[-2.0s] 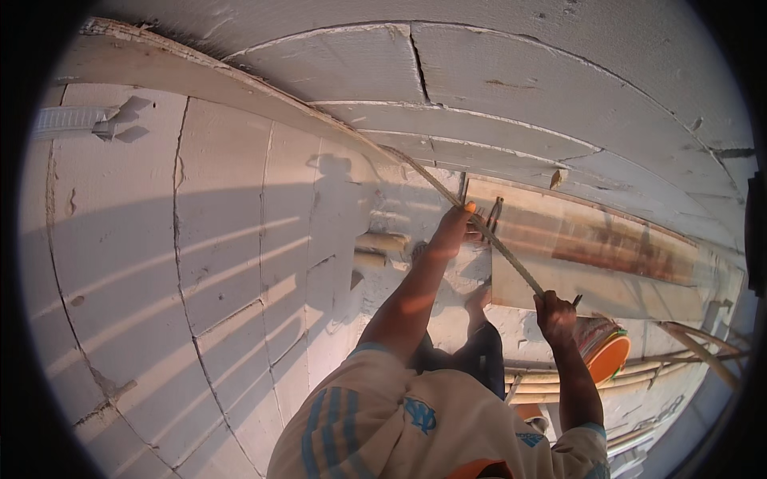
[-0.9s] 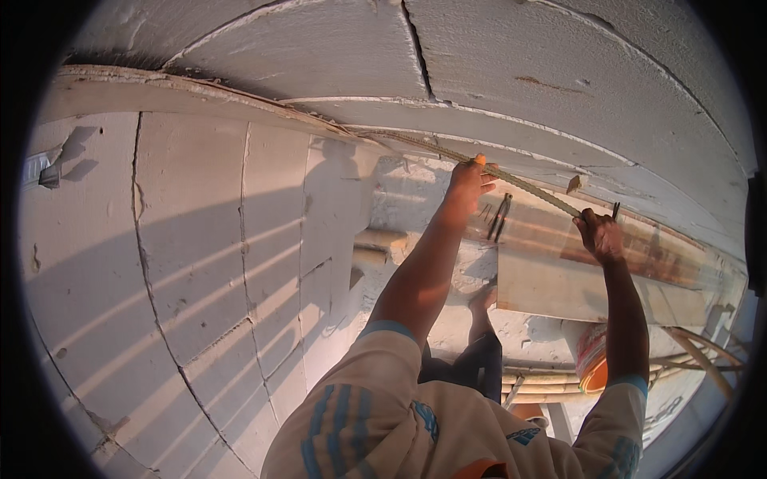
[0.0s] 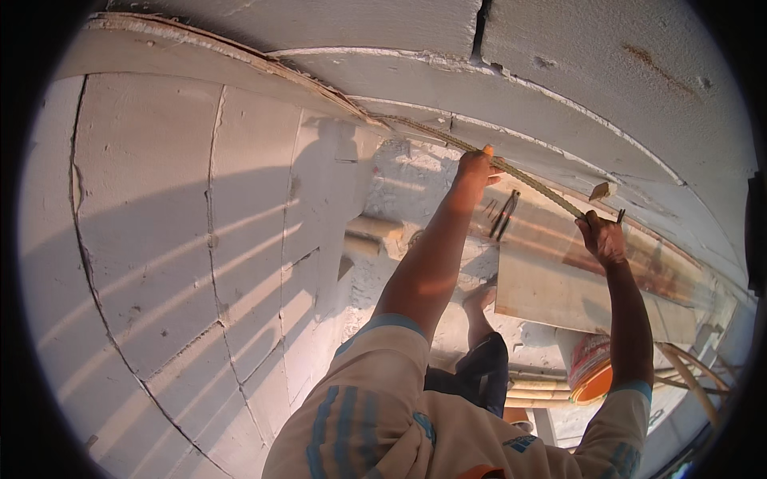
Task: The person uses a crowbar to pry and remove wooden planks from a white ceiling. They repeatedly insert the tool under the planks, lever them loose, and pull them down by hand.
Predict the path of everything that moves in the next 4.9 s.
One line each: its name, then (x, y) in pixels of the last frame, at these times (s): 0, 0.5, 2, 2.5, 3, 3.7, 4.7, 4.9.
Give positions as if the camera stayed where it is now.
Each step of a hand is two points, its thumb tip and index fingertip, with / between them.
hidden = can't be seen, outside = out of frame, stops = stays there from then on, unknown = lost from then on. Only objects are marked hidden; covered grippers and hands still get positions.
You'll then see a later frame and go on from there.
steel rebar crowbar: (509, 169) (493, 224) (492, 176) (483, 208) (490, 171) (472, 228) (457, 218) (424, 240)
left hand: (488, 147)/(489, 153) (484, 199)/(485, 203) (469, 158)/(469, 160) (470, 187)/(470, 189) (467, 160)/(466, 157) (468, 209)/(460, 211) (431, 177)/(435, 179) (409, 199)/(411, 202)
right hand: (577, 224)/(587, 226) (538, 293)/(547, 298) (537, 211)/(547, 212) (517, 256)/(524, 261) (529, 200)/(539, 200) (511, 294)/(518, 295) (504, 293)/(514, 296) (456, 325)/(468, 325)

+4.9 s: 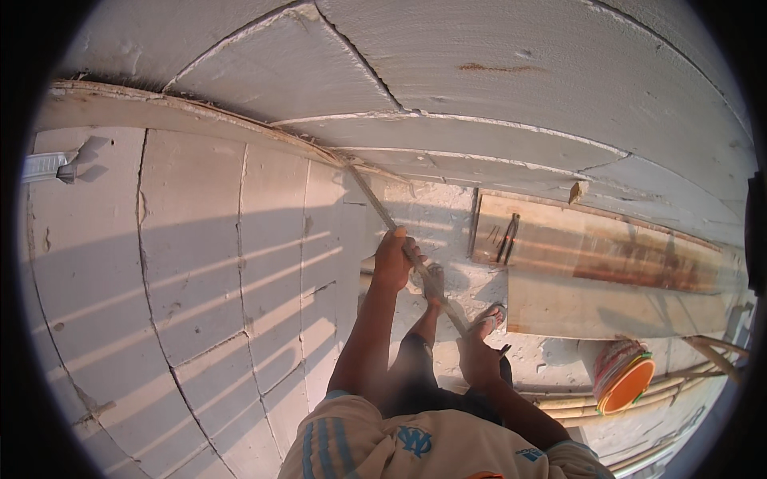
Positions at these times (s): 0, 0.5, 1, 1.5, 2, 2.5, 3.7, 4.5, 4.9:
steel rebar crowbar: (419, 266) (490, 224) (417, 261) (504, 213) (381, 222) (427, 235) (441, 169) (519, 247) (495, 218)
left hand: (401, 230)/(404, 233) (465, 202)/(471, 203) (383, 220)/(393, 220) (472, 191)/(489, 188) (293, 157)/(320, 152) (304, 156)/(346, 148) (347, 104)/(361, 104) (468, 190)/(479, 190) (451, 182)/(458, 186)
right hand: (459, 343)/(471, 342) (563, 297)/(575, 301) (479, 355)/(498, 339) (600, 335)/(612, 335) (547, 378)/(570, 378) (586, 391)/(605, 389) (613, 313)/(641, 315) (629, 373)/(644, 380) (571, 281)/(586, 276)

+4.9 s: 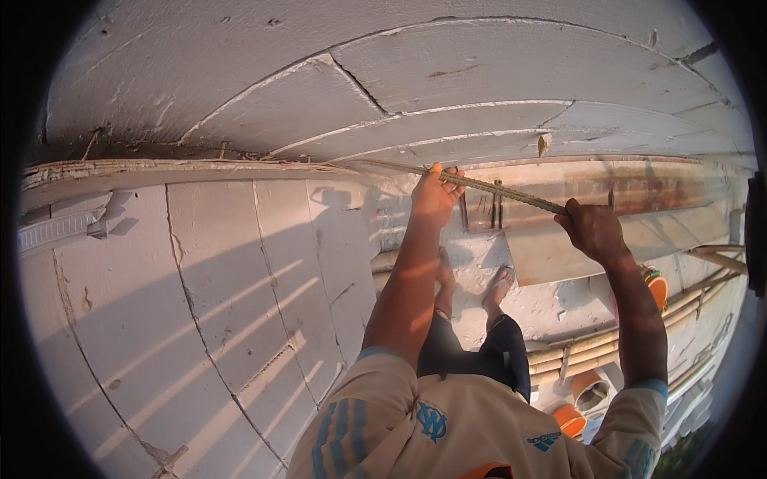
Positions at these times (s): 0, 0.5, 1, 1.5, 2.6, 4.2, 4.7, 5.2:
steel rebar crowbar: (479, 184) (421, 248) (479, 195) (450, 192) (440, 210) (425, 268) (490, 223) (535, 296)
long split plywood plank: (228, 170) (228, 170) (228, 170) (228, 170) (228, 170) (228, 170) (228, 170) (161, 137)
left hand: (434, 166)/(441, 167) (393, 218)/(395, 218) (442, 179)/(447, 179) (424, 178)/(426, 179) (404, 187)/(407, 188) (381, 221)/(387, 219) (340, 203)/(331, 185) unknown
right hand: (557, 217)/(569, 209) (473, 312)/(485, 314) (546, 224)/(554, 217) (495, 210)/(501, 200) (484, 236)/(495, 232) (470, 321)/(481, 314) (567, 290)/(578, 284) (565, 338)/(572, 336)

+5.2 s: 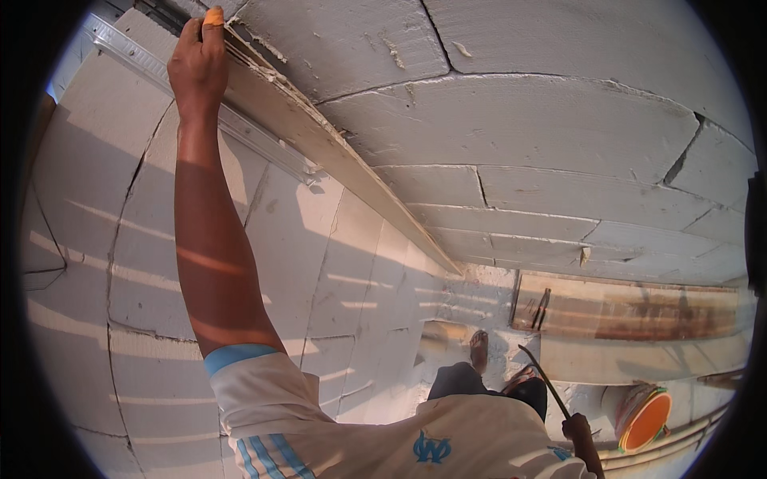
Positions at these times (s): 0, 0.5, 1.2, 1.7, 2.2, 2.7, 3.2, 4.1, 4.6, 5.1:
steel rebar crowbar: (549, 383) (529, 354) (497, 258) (486, 241) (495, 268) (550, 337) (568, 381) (450, 362) (553, 348) (585, 367)
long split plywood plank: (336, 153) (351, 162) (349, 166) (359, 168) (327, 190) (325, 268) (323, 327) (303, 288) (297, 288) (323, 288)
left hand: (217, 16)/(210, 18) (221, 7)/(213, 25) (214, 13)/(213, 26) (219, 6)/(216, 26) (162, 73)/(165, 83) (101, 314)/(102, 271) (141, 440)/(144, 417) (155, 334)/(106, 289) (141, 431)/(114, 314) (119, 421)/(101, 300)
right hand: (563, 425)/(570, 426) (552, 404)/(560, 405) (569, 360)/(578, 363) (559, 314)/(571, 319) (572, 330)/(585, 331) (580, 400)/(585, 404) (582, 422)/(588, 427) (547, 417)/(552, 408) (579, 402)/(587, 401) (596, 400)/(596, 399)

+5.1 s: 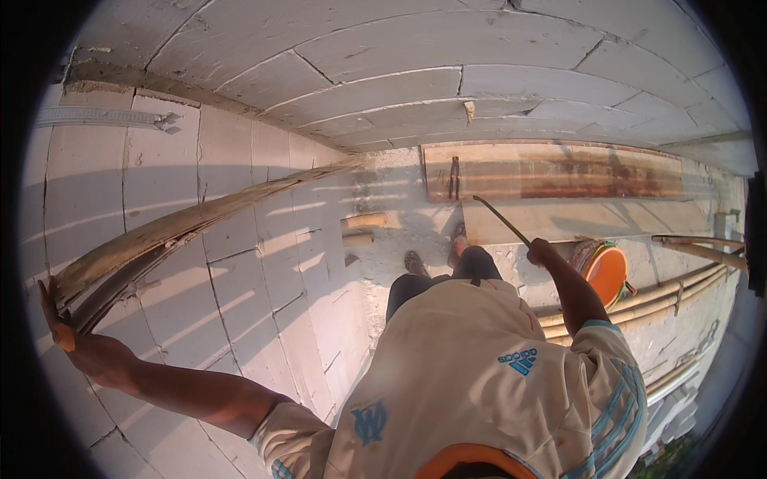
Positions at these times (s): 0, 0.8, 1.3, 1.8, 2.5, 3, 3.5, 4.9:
steel rebar crowbar: (506, 223) (440, 204) (411, 175) (398, 158) stops
long split plywood plank: (210, 213) (228, 223) (216, 229) (204, 235) (153, 323) (171, 345) (208, 402) (360, 451)
left hand: (51, 338)/(40, 279) (74, 392)/(64, 350) unknown
right hand: (532, 257)/(533, 257) (442, 201)/(444, 196) (409, 167)/(409, 162) (395, 227)/(390, 209) (223, 305)/(185, 269) (236, 298)/(220, 280) (321, 239)/(335, 248) (355, 454)/(350, 442)

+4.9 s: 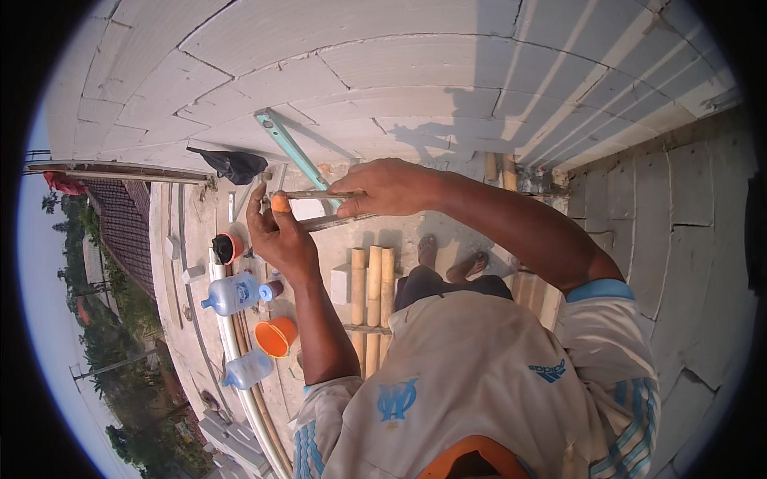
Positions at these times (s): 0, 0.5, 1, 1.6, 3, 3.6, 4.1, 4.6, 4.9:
long split plywood plank: (342, 204) (345, 193) (391, 185) (458, 185) (465, 158) (438, 184) (440, 187) (489, 162) (557, 125)
black metal pincers: (538, 271) (538, 271) (538, 271) (538, 271) (538, 271) (538, 271) (536, 277) (523, 289) (554, 288)
left hand: (278, 197)/(262, 186) (295, 189)/(270, 180) (274, 187)/(269, 178) (271, 160)/(265, 167) (331, 28)/(319, 30) (390, 43)/(369, 25) (419, 54)/(398, 41) (390, 16)/(381, 11) (532, 28)/(504, 3)
right hand: (343, 199)/(344, 180) (360, 171)/(375, 166) (470, 183)/(472, 189) (517, 216)/(533, 194) (509, 310)/(509, 313) (520, 270)/(522, 283) (522, 272)/(519, 283) (503, 301)/(501, 306) (534, 306)/(533, 308)

